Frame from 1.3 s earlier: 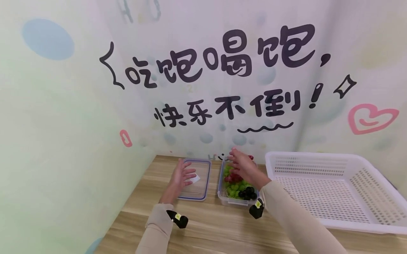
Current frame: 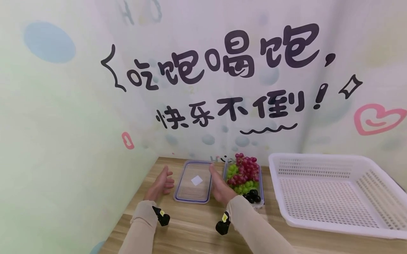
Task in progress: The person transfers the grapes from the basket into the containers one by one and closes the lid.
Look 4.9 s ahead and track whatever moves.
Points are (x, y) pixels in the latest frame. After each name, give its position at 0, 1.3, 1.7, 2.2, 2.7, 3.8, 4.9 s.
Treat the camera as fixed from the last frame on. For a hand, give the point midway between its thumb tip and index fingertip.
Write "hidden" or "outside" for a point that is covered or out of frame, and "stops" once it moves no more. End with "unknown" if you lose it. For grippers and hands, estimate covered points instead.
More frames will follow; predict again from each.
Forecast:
clear plastic lid with blue rim: (195, 181) (192, 184) (192, 182) (192, 178) (196, 172) (211, 165) (233, 156)
left hand: (168, 169) (172, 178) (175, 180) (175, 177) (179, 171) (194, 163) (212, 154)
right hand: (212, 166) (211, 171) (211, 170) (211, 167) (214, 161) (228, 161) (251, 156)

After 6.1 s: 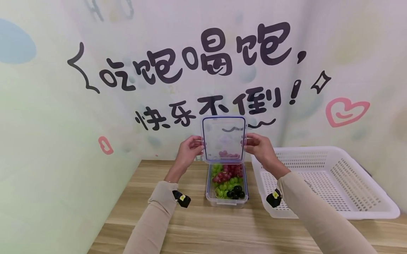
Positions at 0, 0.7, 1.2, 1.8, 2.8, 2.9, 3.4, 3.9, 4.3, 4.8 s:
clear plastic lid with blue rim: (224, 140) (225, 141) (227, 145) (226, 151) (226, 158) (226, 161) (227, 166) (226, 170) stops
left hand: (203, 143) (204, 144) (206, 147) (209, 150) (210, 155) (209, 157) (213, 162) (211, 167) (210, 170) (210, 172)
right hand: (242, 142) (242, 144) (244, 147) (243, 152) (239, 151) (237, 152) (239, 161) (238, 167) stops

